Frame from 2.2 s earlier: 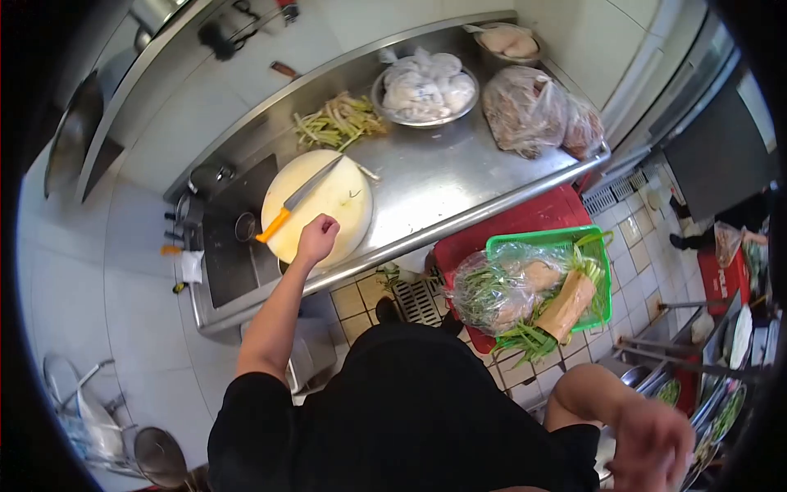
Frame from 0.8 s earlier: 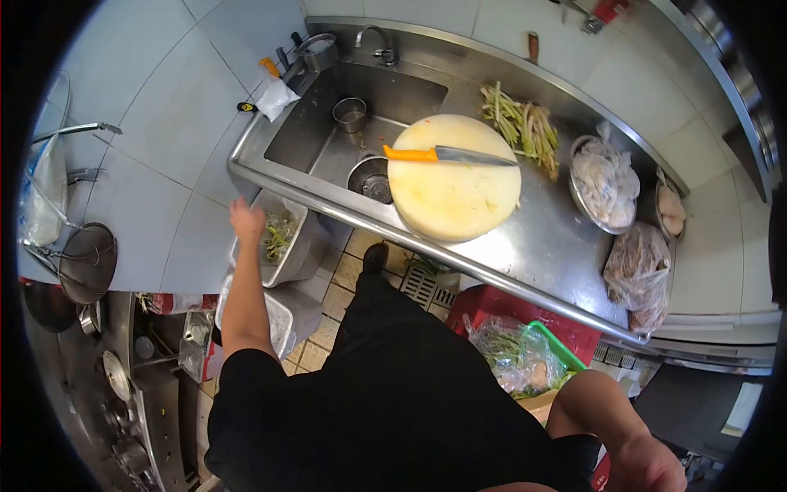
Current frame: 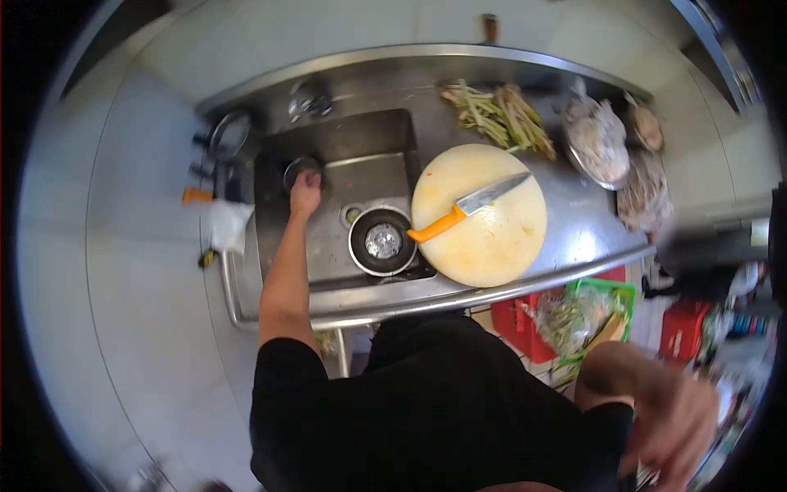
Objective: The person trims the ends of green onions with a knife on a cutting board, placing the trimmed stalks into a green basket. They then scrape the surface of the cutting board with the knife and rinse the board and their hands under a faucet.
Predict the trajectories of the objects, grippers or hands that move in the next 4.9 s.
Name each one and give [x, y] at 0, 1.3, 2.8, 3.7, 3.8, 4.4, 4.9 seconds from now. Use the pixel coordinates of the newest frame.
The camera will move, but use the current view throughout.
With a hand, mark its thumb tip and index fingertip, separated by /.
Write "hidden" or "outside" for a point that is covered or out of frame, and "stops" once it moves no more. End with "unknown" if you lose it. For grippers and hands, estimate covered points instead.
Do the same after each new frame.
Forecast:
orange-handled chef's knife: [470, 205] [470, 205] [470, 205] [484, 205] [484, 207] [478, 223] [481, 224]
bunch of green onions with roots: [500, 117] [500, 117] [514, 119] [537, 144] [539, 147] [569, 206] [572, 221]
left hand: [319, 175]/[310, 171] [310, 97]/[310, 117] [335, 261]/[327, 253] [465, 253]/[465, 235] [463, 251]/[464, 235] [452, 252]/[455, 236] [455, 253]/[462, 233]
right hand: [667, 479]/[663, 457] [539, 235]/[542, 237] [468, 117]/[483, 102] [521, 165]/[530, 139] [523, 168]/[531, 143] [566, 228]/[576, 206] [545, 153]/[542, 142]

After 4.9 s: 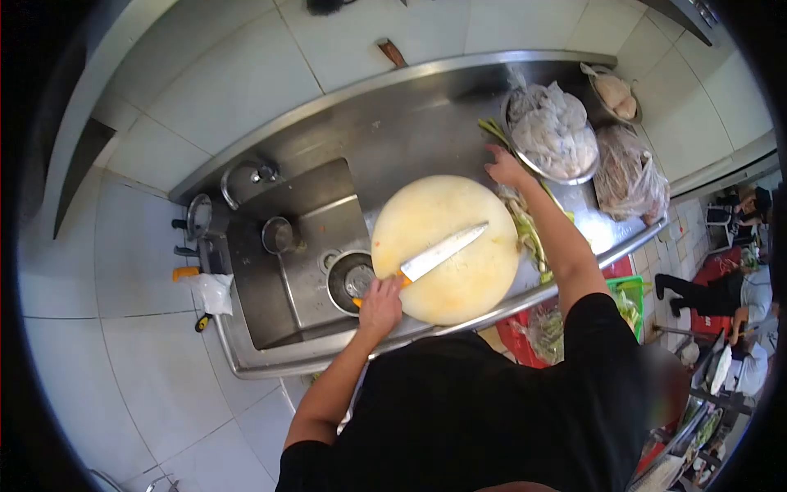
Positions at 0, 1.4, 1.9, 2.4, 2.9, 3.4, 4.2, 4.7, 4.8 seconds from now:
orange-handled chef's knife: [422, 263] [385, 280] [333, 259] [398, 315] [447, 331] [443, 324] [434, 315] stops
green onion stalk: hidden [532, 203] [470, 254] [474, 280] [460, 293] [474, 239] [450, 149] stops
green onion stalk: hidden hidden hidden hidden hidden hidden [543, 235] [460, 283] [455, 284]
left hand: [398, 298]/[401, 277] [387, 279]/[377, 275] [329, 268]/[326, 263] [376, 306]/[369, 304] [400, 336]/[392, 333] [399, 328]/[391, 324] [399, 313]/[390, 312] stops
right hand: [491, 165]/[487, 153] [524, 204]/[526, 201] [475, 261]/[476, 254] [491, 297]/[492, 288] [484, 320]/[486, 316] [494, 275]/[501, 262] [540, 241]/[543, 235] [483, 297]/[490, 274] [477, 294]/[478, 273]

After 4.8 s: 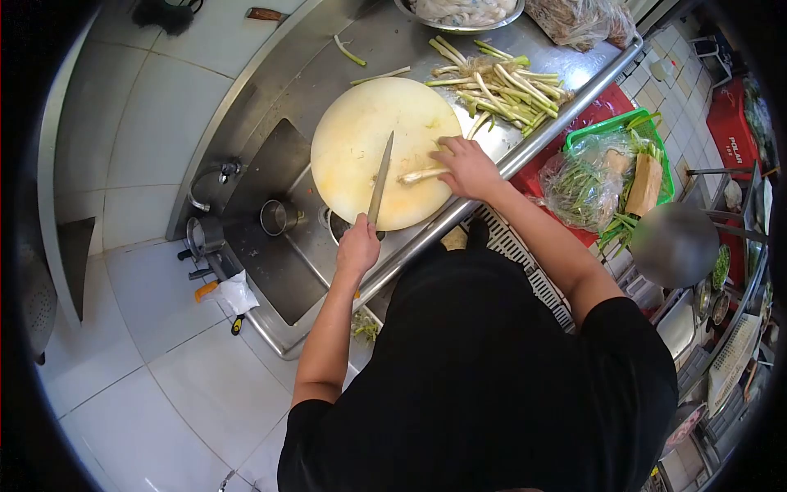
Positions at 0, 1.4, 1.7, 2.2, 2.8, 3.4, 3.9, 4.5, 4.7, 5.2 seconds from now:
orange-handled chef's knife: [375, 203] [390, 205] [371, 198] [387, 210] [385, 211] [393, 214] [385, 210] [369, 206] [376, 190] [383, 212]
green onion stalk: [425, 175] [347, 41] stops
green onion stalk: hidden [496, 90] [440, 162] [408, 108] [383, 22] stops
green onion stalk: hidden hidden hidden hidden [493, 77] [446, 163] [333, 67] stops
green onion stalk: hidden hidden hidden hidden hidden [472, 125] [473, 132] [478, 125] [431, 171] [377, 90]
left hand: [373, 225]/[367, 226] [388, 234]/[380, 235] [371, 229]/[364, 230] [383, 238]/[376, 238] [380, 239]/[374, 239] [389, 238]/[382, 238] [383, 240]/[376, 237] [365, 229]/[360, 231] [375, 221]/[367, 218] [383, 240]/[376, 240]
right hand: [446, 172]/[434, 150] [502, 102]/[506, 98] [460, 169]/[458, 162] [429, 118]/[428, 96] [488, 83]/[492, 78] [465, 169]/[462, 161] [478, 115]/[471, 105] [502, 130]/[501, 124] [452, 177]/[459, 177] [418, 101]/[421, 87]

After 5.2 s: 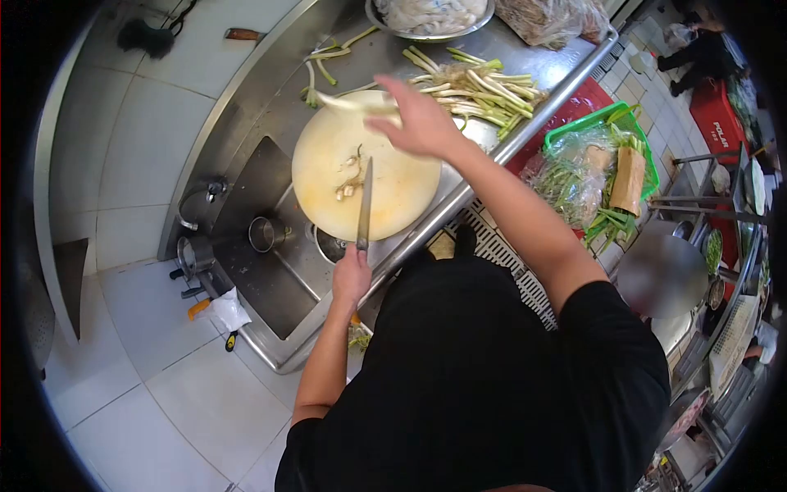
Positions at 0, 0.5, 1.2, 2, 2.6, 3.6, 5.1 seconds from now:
orange-handled chef's knife: [364, 224] [377, 228] [358, 222] [374, 237] [377, 210] hidden [353, 211]
small bunch of green onion stalks: hidden [462, 106] [461, 126] [413, 187] [413, 200] [329, 58] hidden
small bunch of green onion stalks: hidden hidden hidden hidden hidden [501, 90] [412, 167]
right hand: [387, 112]/[390, 99] [470, 109]/[470, 110] [468, 133]/[470, 130] [432, 200]/[440, 191] [426, 209]/[435, 197] [506, 100]/[515, 97] [425, 186]/[428, 171]

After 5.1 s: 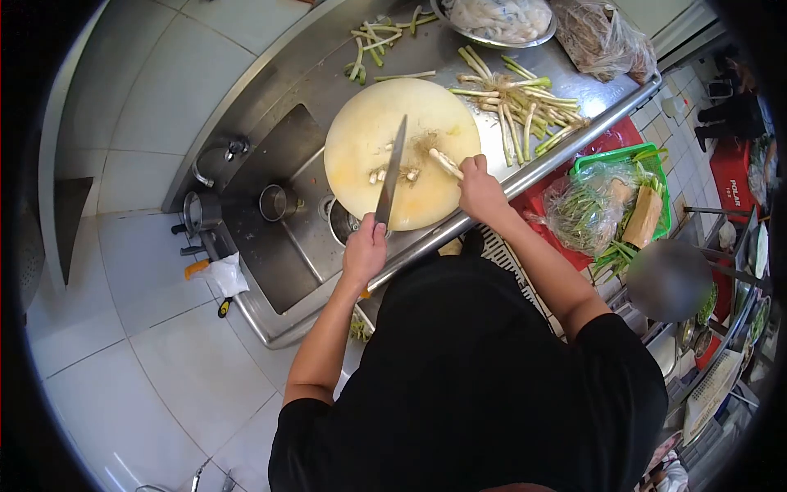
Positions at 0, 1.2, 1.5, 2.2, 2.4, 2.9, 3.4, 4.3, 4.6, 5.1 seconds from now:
orange-handled chef's knife: [386, 197] [409, 213] [408, 219] [415, 207] [409, 201] [407, 203] [408, 215] [416, 202] [397, 201] [396, 203]
small bunch of green onion stalks: [448, 164] [445, 183] [452, 177] [378, 47] [378, 47] [378, 47] hidden hidden hidden hidden
small bunch of green onion stalks: [510, 133] [510, 133] [510, 133] [510, 133] [511, 132] [508, 130] [457, 176] [461, 192] [459, 179] [380, 53]
left hand: [382, 224]/[380, 223] [395, 243]/[389, 239] [398, 244]/[390, 240] [403, 234]/[395, 233] [398, 228]/[390, 227] [397, 228]/[389, 228] [393, 244]/[386, 242] [404, 230]/[397, 227] [389, 228]/[383, 229] [389, 230]/[382, 230]
right hand: [462, 186]/[467, 172] [466, 198]/[466, 185] [465, 190]/[468, 174] [529, 126]/[537, 127] [504, 149]/[528, 138] [509, 154]/[516, 129] [480, 205]/[473, 176] [489, 225]/[476, 189] [488, 204]/[476, 167] [455, 58]/[462, 47]

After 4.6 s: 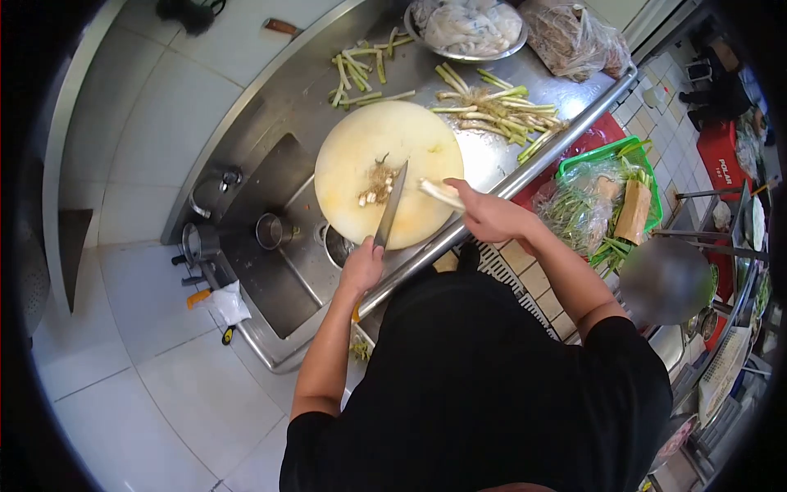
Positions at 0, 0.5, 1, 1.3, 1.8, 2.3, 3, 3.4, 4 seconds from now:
orange-handled chef's knife: [387, 221] [386, 223] [391, 224] [389, 216] [390, 227] [427, 232] [386, 213] [393, 213] [397, 226]
small bunch of green onion stalks: [443, 194] [359, 80] [359, 80] hidden hidden hidden hidden hidden hidden
green onion stalk: [539, 143] [539, 143] [536, 144] [454, 191] [438, 166] [384, 140] [317, 113] stops
pair of green onion stalks: hidden hidden hidden [540, 119] [540, 119] [537, 106] [462, 151] [440, 194] [385, 80]
left hand: [382, 248]/[376, 249] [381, 249]/[374, 250] [387, 249]/[381, 250] [384, 246]/[377, 247] [383, 258]/[378, 256] [411, 264]/[404, 262] [383, 238]/[379, 240] [389, 247]/[382, 244] [389, 254]/[382, 253]
right hand: [473, 215]/[458, 181] [429, 78]/[436, 66] [528, 144]/[530, 137] [490, 196]/[493, 192] [475, 169]/[480, 164] [526, 118]/[551, 99] [476, 159]/[481, 151] [459, 208]/[460, 202] [483, 95]/[486, 83]

